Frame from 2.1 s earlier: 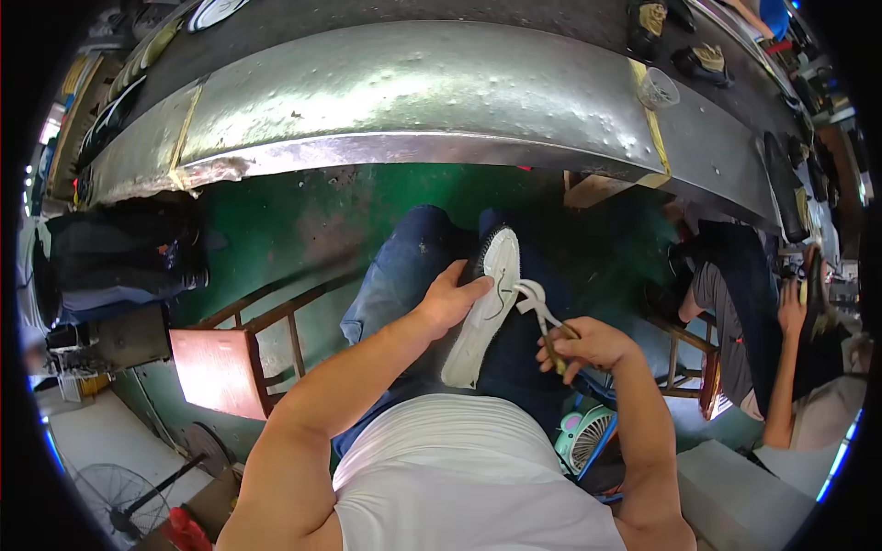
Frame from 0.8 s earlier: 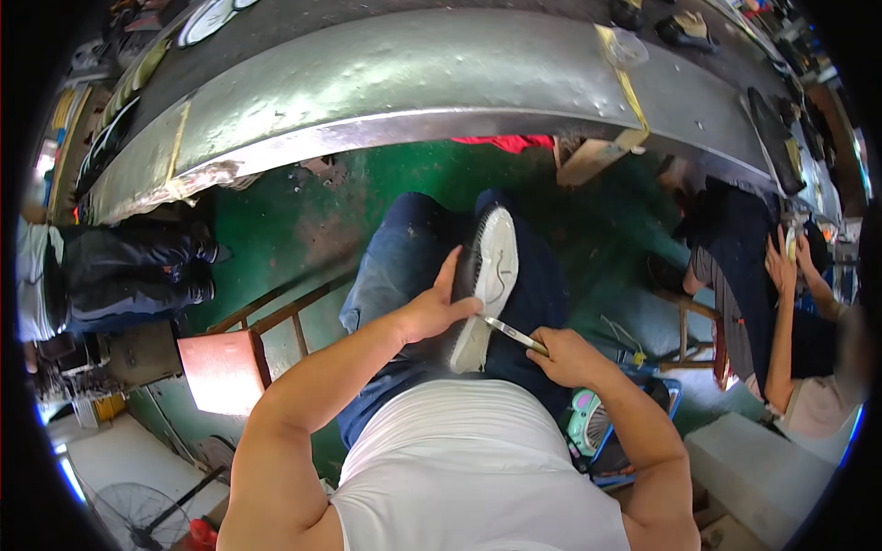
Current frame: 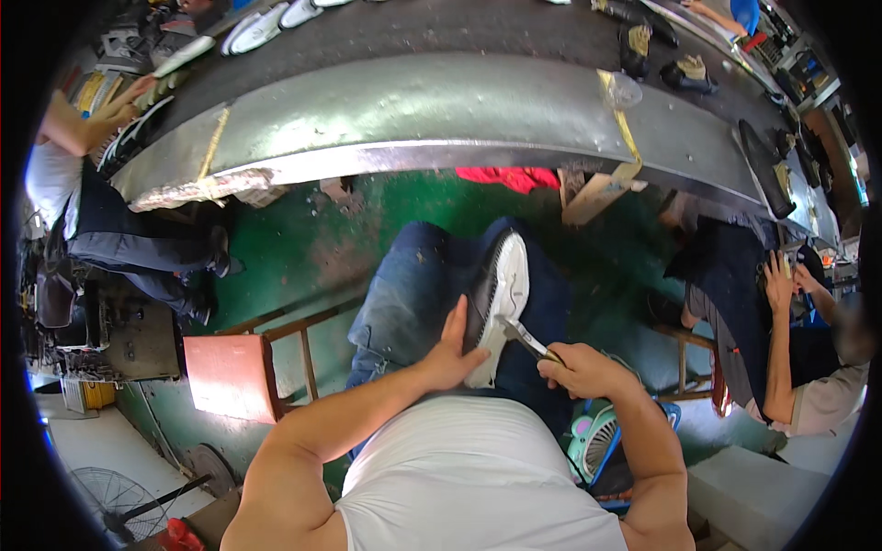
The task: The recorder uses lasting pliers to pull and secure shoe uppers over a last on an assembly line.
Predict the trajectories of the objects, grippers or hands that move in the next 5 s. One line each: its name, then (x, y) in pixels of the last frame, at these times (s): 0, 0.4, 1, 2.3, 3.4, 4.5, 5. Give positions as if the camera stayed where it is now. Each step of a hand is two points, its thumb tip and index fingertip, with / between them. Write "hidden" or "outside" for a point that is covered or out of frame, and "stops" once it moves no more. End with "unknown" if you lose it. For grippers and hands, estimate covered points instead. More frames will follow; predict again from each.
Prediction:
metal lasting pliers: (529, 340) (571, 270) (474, 80) (473, 86) (500, 333) (469, 238) (468, 295)
black shoe with white insole: (498, 303) (469, 297) (499, 2) (504, 10) stops
black shoe with white insole: hidden outside outside (427, 3) (340, 139) (421, 294) (421, 299)
black shoe with white insole: hidden outside outside outside (276, 110) stops
left hand: (484, 353)/(456, 296) (441, 332)/(439, 286) (484, 37)/(492, 20) (402, 16)/(372, 21) (389, 85)/(377, 61) (425, 265)/(418, 217) (417, 269)/(419, 226)
right hand: (539, 366)/(548, 374) (570, 298)/(573, 295) (493, 91)/(498, 71) (481, 97)/(484, 77) (496, 360)/(509, 345) (465, 278)/(474, 267) (459, 329)/(465, 325)

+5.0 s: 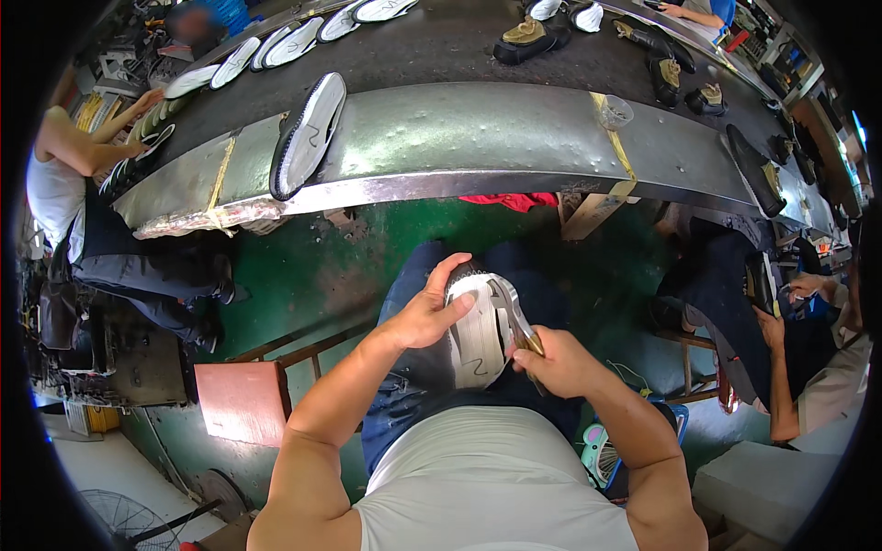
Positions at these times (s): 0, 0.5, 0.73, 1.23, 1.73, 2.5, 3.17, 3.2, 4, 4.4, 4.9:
metal lasting pliers: (520, 321) (515, 320) (507, 318) (491, 299) (499, 316) (531, 261) (553, 332) (556, 334) (521, 337) (544, 324) (547, 329)
black shoe with white insole: (478, 328) (477, 327) (473, 325) (471, 326) (472, 328) (502, 331) (505, 326) stops
left hand: (471, 299)/(468, 257) (481, 318)/(478, 259) (476, 305)/(472, 256) (463, 283)/(461, 255) (462, 286)/(462, 259) (500, 358)/(473, 303) (477, 359)/(487, 313) (478, 362)/(484, 312) (473, 324)/(474, 314) (496, 338)/(504, 307) (486, 365)/(469, 317)
right hand: (516, 353)/(517, 349) (516, 347)/(506, 348) (504, 344)/(491, 343) (498, 324)/(506, 324) (519, 346)/(526, 334) (523, 289)/(522, 288) (539, 361)/(543, 354) (547, 365)/(550, 360) (534, 357)/(540, 342) (546, 351)/(556, 353) (538, 353)/(542, 353)

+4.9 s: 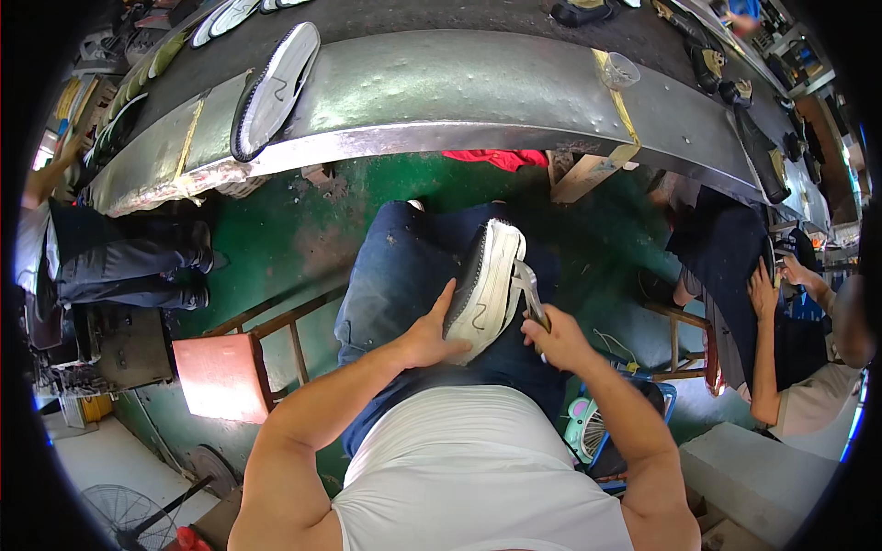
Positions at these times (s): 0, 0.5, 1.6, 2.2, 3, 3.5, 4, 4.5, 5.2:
metal lasting pliers: (533, 299) (559, 315) (508, 284) (511, 285) (519, 263) (503, 330) (484, 327) (502, 343) (519, 355)
left hand: (468, 336)/(450, 283) (513, 269)/(509, 184) (464, 262)/(486, 269) (481, 267)/(478, 252) (501, 270)/(490, 260) (504, 274)/(497, 268) (482, 263)/(478, 262) (491, 296)/(481, 262) (475, 336)/(453, 287)
right hand: (524, 325)/(528, 324) (547, 340)/(542, 330) (528, 313)/(537, 307) (515, 312)/(519, 314) (530, 281)/(539, 296) (526, 356)/(526, 325) (490, 351)/(495, 339) (511, 373)/(518, 370) (530, 380)/(533, 384)

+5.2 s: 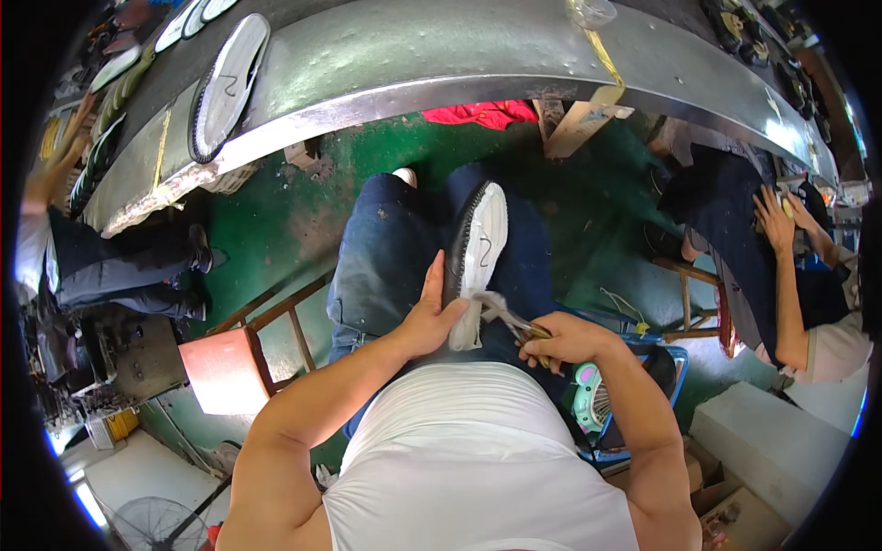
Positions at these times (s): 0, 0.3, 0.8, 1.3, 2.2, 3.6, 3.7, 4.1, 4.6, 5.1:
metal lasting pliers: (513, 322) (491, 272) (528, 269) (523, 266) (528, 259) (457, 259) (464, 259) (508, 222) (462, 205) (477, 270)
black shoe with white insole: (477, 264) (474, 260) (345, 81) outside outside stops
black shoe with white insole: (229, 87) (229, 87) (229, 87) (229, 87) (329, 204) (420, 270) (424, 270) (459, 299) (448, 291) (421, 265)
left hand: (463, 304)/(438, 255) (467, 307)/(437, 249) (331, 206)/(329, 132) outside (266, 130)/(284, 118) (400, 242)/(410, 188) (409, 226)/(412, 187) (447, 332)/(444, 255) (446, 323)/(428, 256) (405, 225)/(396, 181)
right hand: (525, 348)/(529, 353) (499, 293)/(512, 291) (539, 279)/(522, 296) (535, 269)/(515, 291) (524, 280)/(519, 287) (476, 296)/(485, 274) (487, 299)/(493, 276) (487, 267)/(478, 238) (451, 243)/(451, 226) (475, 306)/(468, 293)

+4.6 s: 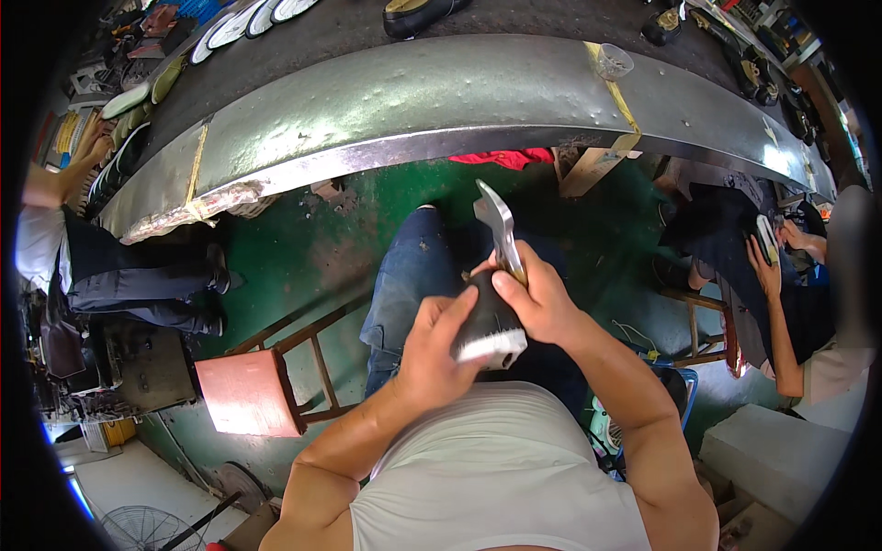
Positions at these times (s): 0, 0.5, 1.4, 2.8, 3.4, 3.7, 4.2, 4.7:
metal lasting pliers: (506, 245) (513, 303) (474, 278) (494, 257) (558, 286) (524, 315) (511, 318) (536, 287)
black shoe with white insole: (488, 322) (458, 299) (451, 301) (459, 297) (504, 289) (518, 292) (500, 287) (505, 289)
left hand: (486, 351)/(476, 290) (448, 262)/(439, 222) (429, 256)/(426, 231) (439, 297)/(419, 266) (490, 326)/(479, 266) (502, 333)/(491, 273) (463, 275)/(467, 270) (493, 296)/(497, 260)
right hand: (496, 278)/(495, 264) (511, 336)/(503, 324) (479, 301)/(486, 301) (487, 296)/(509, 286) (546, 316)/(551, 311) (547, 331)/(547, 308) (520, 341)/(523, 326) (546, 318)/(553, 312)

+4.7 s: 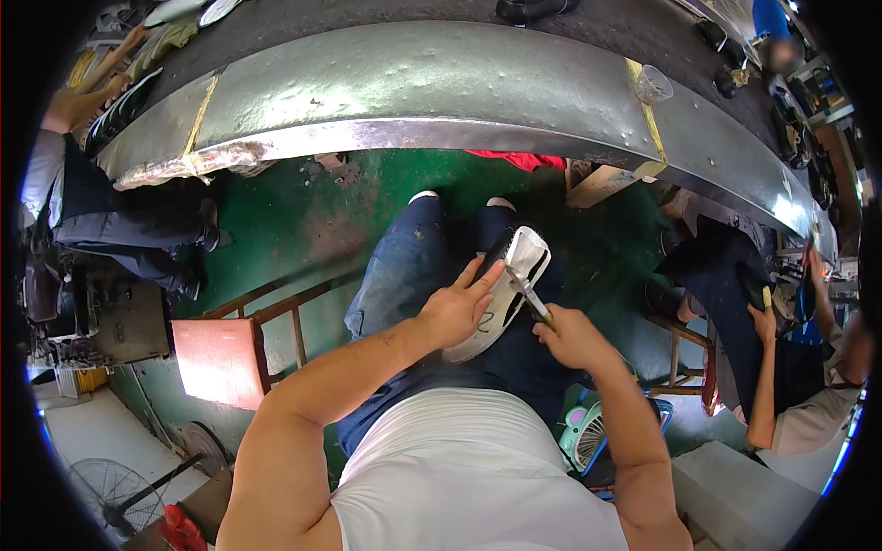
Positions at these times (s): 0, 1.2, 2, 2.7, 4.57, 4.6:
metal lasting pliers: (531, 296) (564, 319) (525, 309) (537, 297) (546, 302) (543, 308)
black shoe with white insole: (499, 293) (483, 274) (489, 290) (503, 297) (487, 296) (487, 296)
left hand: (486, 298)/(495, 262) (443, 305)/(431, 240) (473, 283)/(474, 252) (499, 287)/(483, 291) (514, 273)/(486, 257) (514, 272)/(486, 257)
right hand: (536, 329)/(544, 324) (546, 347)/(546, 332) (529, 341)/(532, 336) (546, 321)/(551, 334) (551, 323)/(555, 331) (553, 336)/(555, 340)

